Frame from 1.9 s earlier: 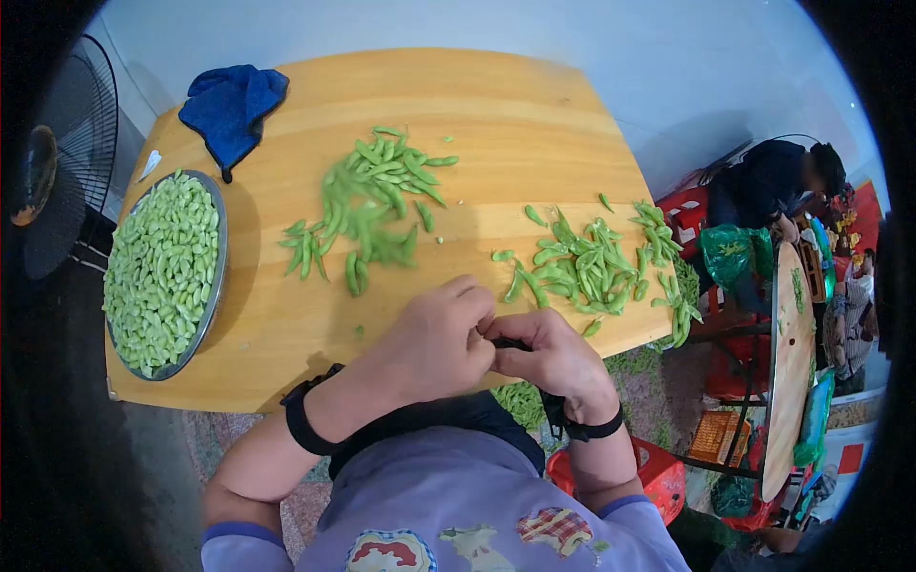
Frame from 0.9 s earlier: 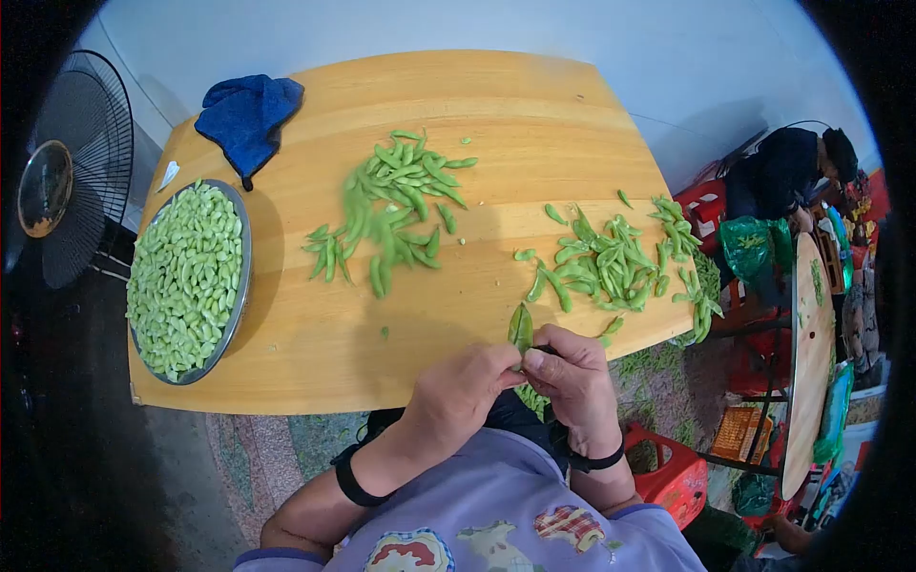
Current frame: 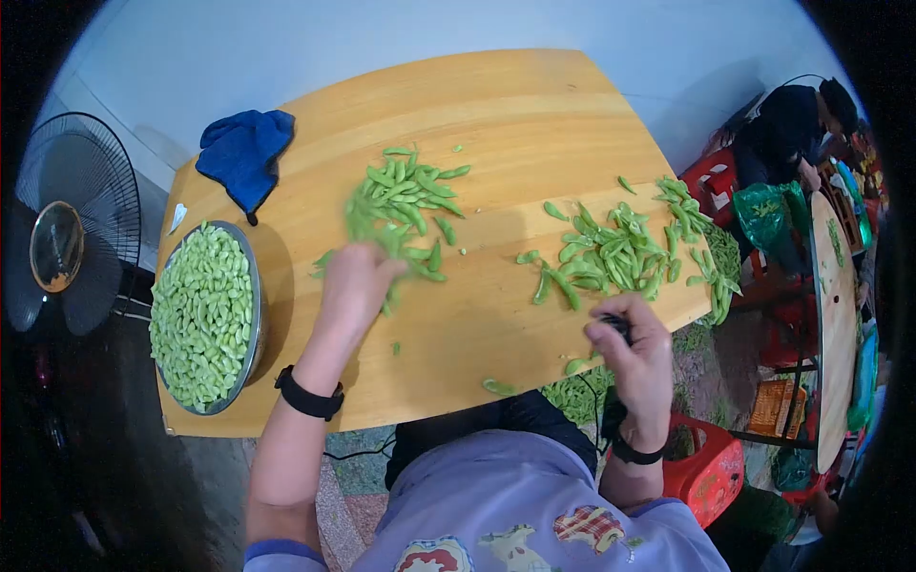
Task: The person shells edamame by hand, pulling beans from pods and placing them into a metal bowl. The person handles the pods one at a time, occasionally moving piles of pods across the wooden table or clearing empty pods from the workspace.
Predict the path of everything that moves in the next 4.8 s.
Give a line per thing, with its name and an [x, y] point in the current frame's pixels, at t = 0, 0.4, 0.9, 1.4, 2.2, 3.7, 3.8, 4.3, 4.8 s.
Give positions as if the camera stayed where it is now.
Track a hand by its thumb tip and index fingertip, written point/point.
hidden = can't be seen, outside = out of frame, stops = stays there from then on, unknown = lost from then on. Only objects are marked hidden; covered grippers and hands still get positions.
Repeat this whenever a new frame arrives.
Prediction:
small black shelling tool: [615, 325] [552, 331] [583, 338] [577, 346] [576, 355] [585, 350] [581, 341] [564, 343] [550, 343]
green edamame pod: hidden [482, 305] [559, 341] [549, 334] [547, 339] [548, 356] [544, 352] [531, 336] [523, 324]
left hand: [397, 265]/[376, 277] [483, 325]/[477, 320] [540, 359]/[534, 360] [536, 356]/[530, 353] [530, 353]/[524, 351] [530, 351]/[537, 366] [526, 345]/[535, 360] [530, 319]/[527, 335] [519, 328]/[521, 314]
right hand: [589, 328]/[598, 315] [531, 342]/[523, 316] [562, 353]/[551, 331] [557, 357]/[551, 347] [554, 362]/[558, 352] [563, 361]/[559, 351] [558, 352]/[551, 348] [540, 349]/[543, 336] [529, 345]/[531, 336]

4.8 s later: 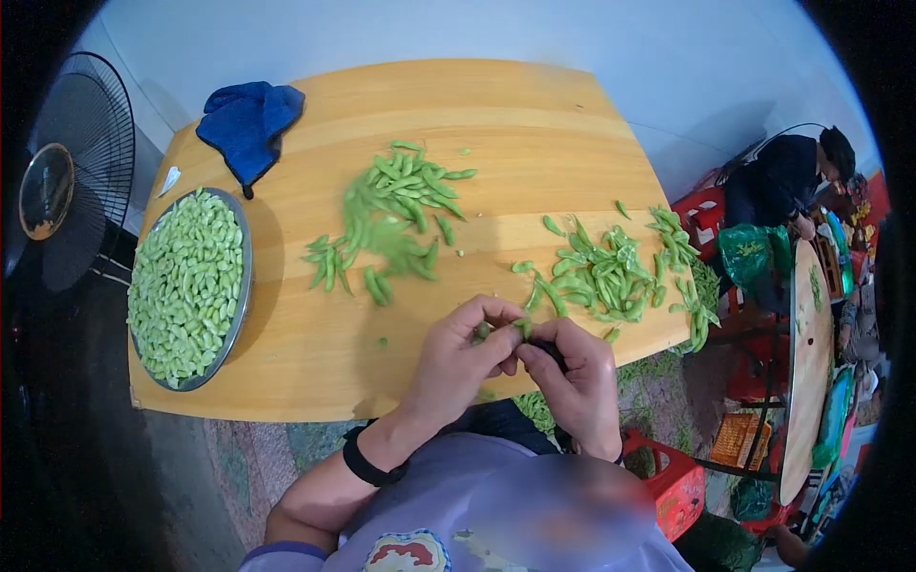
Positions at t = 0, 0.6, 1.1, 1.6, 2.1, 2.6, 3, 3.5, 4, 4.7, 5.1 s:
small black shelling tool: [545, 352] [618, 301] [577, 333] [557, 347] [576, 363] [569, 368] [568, 366] [568, 363] [538, 350] [623, 316] [542, 351]
green edamame pod: hidden hidden [433, 255] [527, 337] [543, 356] [542, 363] [544, 399] [537, 360] [528, 325] hidden hidden
handful of shelled beans: [482, 332] hidden hidden hidden [506, 328] hidden hidden hidden hidden hidden hidden
left hand: [518, 334]/[519, 320] [399, 256]/[400, 255] [412, 248]/[410, 243] [527, 309]/[531, 310] [548, 331]/[551, 333] [548, 334]/[548, 338] [548, 364]/[545, 364] [539, 341]/[535, 344] [523, 334]/[529, 331] [365, 293]/[371, 282] [424, 308]/[425, 303]
right hand: [524, 352]/[527, 342] [604, 296]/[612, 267] [560, 336]/[554, 333] [538, 356]/[532, 346] [552, 374]/[555, 360] [551, 380]/[554, 364] [557, 404]/[545, 400] [546, 370]/[548, 363] [541, 354]/[544, 344] [607, 313]/[619, 279] [527, 355]/[517, 342]

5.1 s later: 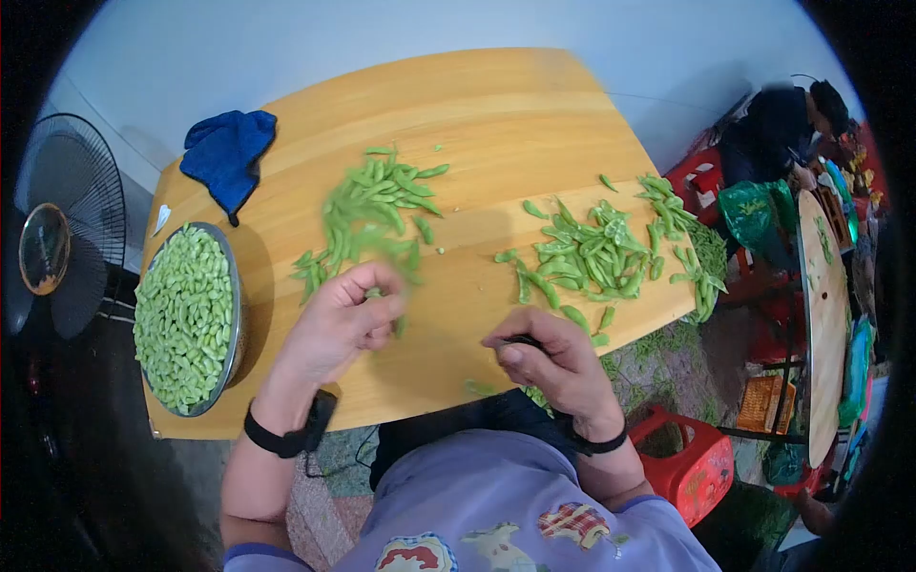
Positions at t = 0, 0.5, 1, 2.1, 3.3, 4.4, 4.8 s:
small black shelling tool: [522, 342] [529, 336] [544, 351] hidden [538, 353] [520, 352] [500, 353]
green edamame pod: [399, 317] [500, 327] [513, 346] [520, 336] [502, 348] [492, 310] [468, 326]
handful of shelled beans: hidden [454, 295] [474, 317] [485, 329] [469, 321] hidden hidden
left hand: [400, 311]/[400, 307] [493, 300]/[497, 292] [513, 325]/[519, 315] [521, 340]/[519, 335] [494, 338]/[501, 320] [484, 328]/[487, 330] [453, 341]/[458, 333]
right hand: [506, 348]/[497, 335] [514, 350]/[506, 336] [526, 365]/[523, 355] [544, 342]/[536, 351] [513, 360]/[515, 358] [499, 347]/[506, 334] [482, 351]/[483, 339]

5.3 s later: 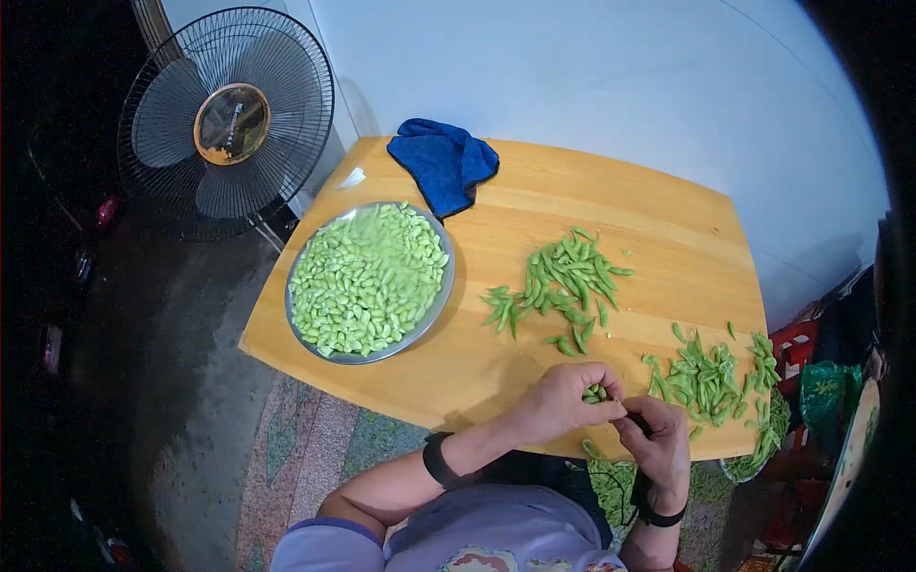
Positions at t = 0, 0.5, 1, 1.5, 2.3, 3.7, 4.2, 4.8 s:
small black shelling tool: [638, 422] hidden hidden hidden hidden [663, 419] [666, 426] [676, 433]
green edamame pod: [614, 406] [598, 417] [574, 409] [595, 401] [639, 397] hidden hidden hidden
green edamame pod: hidden hidden hidden hidden hidden [627, 362] [655, 410] [660, 425]
handful of shelled beans: [593, 393] [587, 415] [549, 393] [506, 367] hidden hidden hidden hidden
left hand: [617, 410]/[616, 400] [589, 421]/[594, 407] [566, 400]/[576, 392] [529, 376]/[532, 367] [346, 254]/[369, 225] [608, 369]/[610, 359] [640, 409]/[636, 408] [652, 439]/[642, 421]
right hand: [620, 421]/[622, 415] [601, 427]/[599, 431] [583, 403]/[577, 410] [601, 403]/[596, 408] [645, 399]/[636, 401] [647, 421]/[646, 410] [652, 429]/[656, 417] [664, 439]/[660, 432]

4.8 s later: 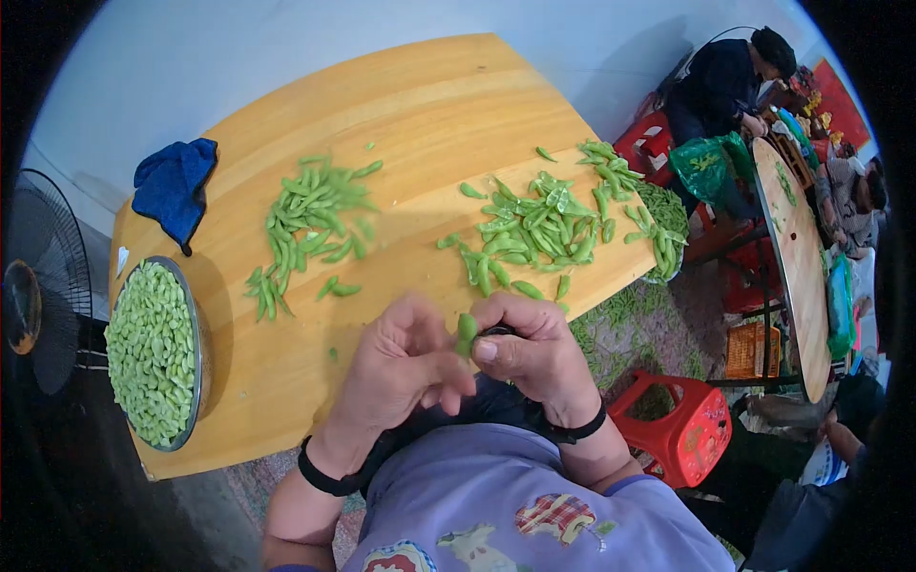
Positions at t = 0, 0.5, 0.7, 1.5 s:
small black shelling tool: [497, 332] [483, 340] [482, 354] [460, 375]
green edamame pod: [465, 335] [449, 337] [447, 361] [436, 373]
left hand: [464, 358]/[436, 342] [437, 347]/[432, 326] [442, 371]/[446, 344] [421, 364]/[419, 354]
right hand: [482, 350]/[473, 341] [463, 347]/[469, 348] [462, 367]/[462, 369] [441, 382]/[448, 386]

